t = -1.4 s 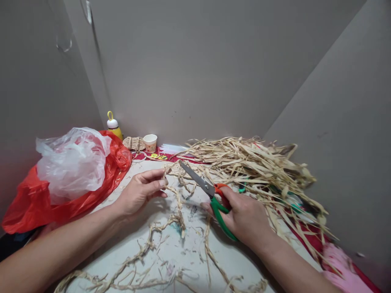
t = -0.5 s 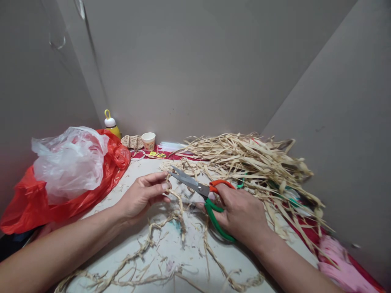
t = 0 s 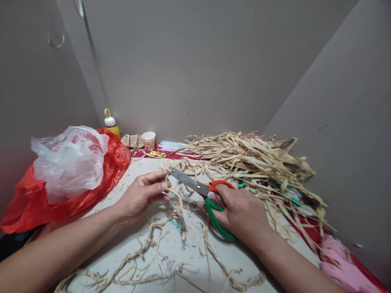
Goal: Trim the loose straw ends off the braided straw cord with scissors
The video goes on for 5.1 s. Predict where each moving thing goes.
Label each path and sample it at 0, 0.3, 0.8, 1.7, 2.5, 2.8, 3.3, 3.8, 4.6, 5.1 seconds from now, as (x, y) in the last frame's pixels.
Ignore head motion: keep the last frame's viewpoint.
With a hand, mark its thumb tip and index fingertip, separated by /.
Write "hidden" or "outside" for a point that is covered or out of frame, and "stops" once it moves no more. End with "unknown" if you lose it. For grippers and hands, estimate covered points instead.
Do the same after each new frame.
scissors with green and orange handles: (205, 191) (204, 191) (204, 192) (204, 190) (202, 192) (201, 192) (225, 181) (222, 191) (209, 186) (202, 188)
braided straw cord: (180, 199) (179, 199) (174, 201) (180, 200) (178, 203) (177, 205) (182, 207) (192, 207) (172, 210) (175, 211)
left hand: (171, 185)/(172, 175) (173, 186)/(172, 176) (168, 179)/(172, 178) (165, 183)/(163, 185) (161, 182)/(161, 187) (158, 179)/(158, 185) (172, 200)/(174, 201) (185, 217)/(190, 217) (168, 184)/(170, 181) (170, 185)/(171, 179)
right hand: (205, 198)/(217, 198) (205, 199)/(218, 198) (207, 198)/(219, 201) (207, 199)/(214, 194) (210, 199)/(218, 199) (208, 200)/(216, 198) (200, 200)/(208, 201) (196, 204)/(206, 204) (204, 198)/(213, 192) (205, 199)/(214, 193)

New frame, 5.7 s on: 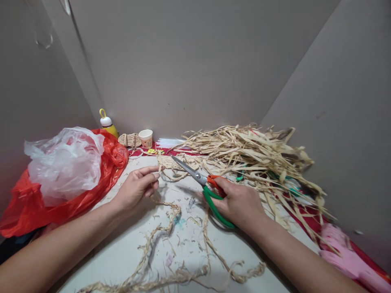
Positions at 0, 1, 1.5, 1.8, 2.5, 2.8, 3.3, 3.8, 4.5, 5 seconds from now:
scissors with green and orange handles: (204, 181) (205, 182) (203, 182) (203, 182) (203, 193) (203, 195) (204, 197) (205, 192) (212, 188) (200, 187)
braided straw cord: (171, 207) (162, 212) (157, 217) (157, 217) (157, 205) (155, 203) (157, 204) (159, 208) (147, 207) (147, 215)
left hand: (161, 175)/(164, 170) (158, 169)/(161, 170) (163, 176)/(167, 174) (162, 175)/(166, 174) (154, 169)/(155, 167) (152, 166)/(150, 162) (156, 167)/(151, 164) (161, 171)/(158, 175) (161, 177)/(162, 172) (162, 180)/(164, 176)
right hand: (204, 191)/(211, 186) (205, 191)/(212, 185) (204, 191)/(213, 185) (204, 191)/(213, 190) (199, 206)/(213, 206) (202, 211)/(212, 207) (203, 215)/(217, 213) (200, 204)/(215, 209) (209, 201)/(221, 203) (203, 198)/(212, 191)

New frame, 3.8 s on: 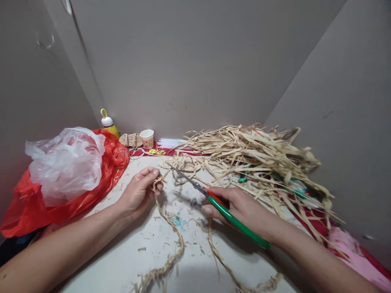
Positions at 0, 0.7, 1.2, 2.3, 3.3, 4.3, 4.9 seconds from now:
scissors with green and orange handles: (208, 194) (214, 190) (202, 188) (202, 190) (207, 185) (211, 182) (243, 170)
braided straw cord: (160, 209) (148, 208) (148, 217) (148, 221) (153, 218) (153, 220) (171, 194)
left hand: (162, 172)/(159, 176) (163, 178)/(164, 173) (163, 181)/(165, 177) (165, 183)/(165, 180) (163, 180)/(167, 172) (164, 181)/(171, 171) (176, 192)/(180, 182)
right hand: (202, 206)/(217, 211) (211, 203)/(224, 205) (205, 200)/(214, 192) (203, 200)/(216, 196) (210, 196)/(217, 189) (209, 191)/(222, 189) (212, 188)/(220, 189)

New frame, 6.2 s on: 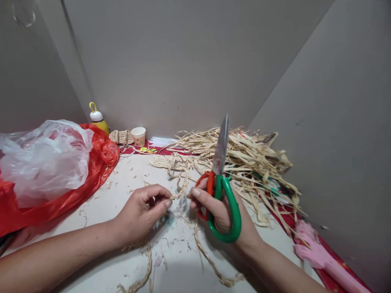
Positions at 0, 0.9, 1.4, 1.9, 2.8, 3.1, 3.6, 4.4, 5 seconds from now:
scissors with green and orange handles: (216, 173) (221, 174) (193, 184) (190, 186) (182, 162) (180, 149) (176, 131) (178, 166) (190, 183)
braided straw cord: (174, 198) (156, 210) (144, 207) (143, 207) (150, 214) (161, 205) (135, 215) (141, 213) (144, 216)
left hand: (170, 202)/(171, 205) (169, 190)/(170, 188) (159, 179)/(160, 176) (158, 178)/(158, 175) (161, 191)/(166, 175) (158, 190)/(162, 182) (153, 173)/(153, 178) (147, 172)/(152, 173) (147, 172)/(149, 173)
right hand: (192, 189)/(199, 190) (199, 184)/(209, 189) (193, 197)/(201, 191) (194, 197)/(202, 194) (161, 183)/(173, 176) (160, 164)/(174, 161) (159, 144)/(169, 142) (175, 177)/(182, 171) (191, 193)/(201, 188)

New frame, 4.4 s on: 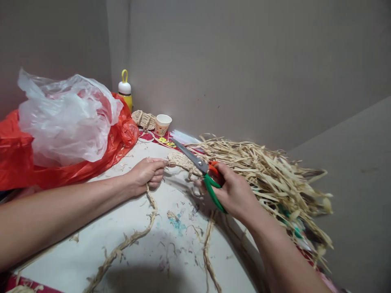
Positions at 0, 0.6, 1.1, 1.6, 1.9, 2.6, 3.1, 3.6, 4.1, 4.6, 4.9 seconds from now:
scissors with green and orange handles: (205, 168) (209, 190) (207, 193) (208, 191) (209, 192) (212, 193) (210, 192) stops
braided straw cord: (153, 207) (155, 211) (158, 215) stops
left hand: (170, 165)/(174, 167) (169, 165)/(171, 167) (173, 167)/(177, 167) (175, 171)/(176, 166) stops
right hand: (199, 181)/(207, 175) (209, 201)/(221, 199) (206, 202)/(217, 196) (207, 202)/(217, 201) (206, 202)/(220, 202) (206, 204)/(220, 200) (207, 205)/(220, 201) (205, 203)/(219, 204) stops

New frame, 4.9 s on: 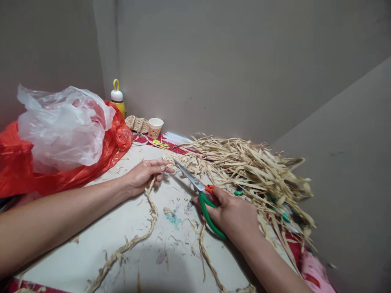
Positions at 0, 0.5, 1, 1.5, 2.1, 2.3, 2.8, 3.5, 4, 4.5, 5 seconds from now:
braided straw cord: (154, 212) (155, 211) (155, 212) (155, 214) (155, 212) (156, 213) (157, 214) (159, 212) (160, 211) stops
left hand: (168, 169)/(172, 165) (168, 168)/(170, 164) (168, 172)/(172, 166) (168, 171)/(172, 166) (168, 169)/(169, 167) (169, 169)/(170, 167) (166, 175)/(171, 169) (167, 171)/(166, 168) (167, 169)/(167, 169) (166, 170)/(173, 171) (170, 175)/(174, 179)

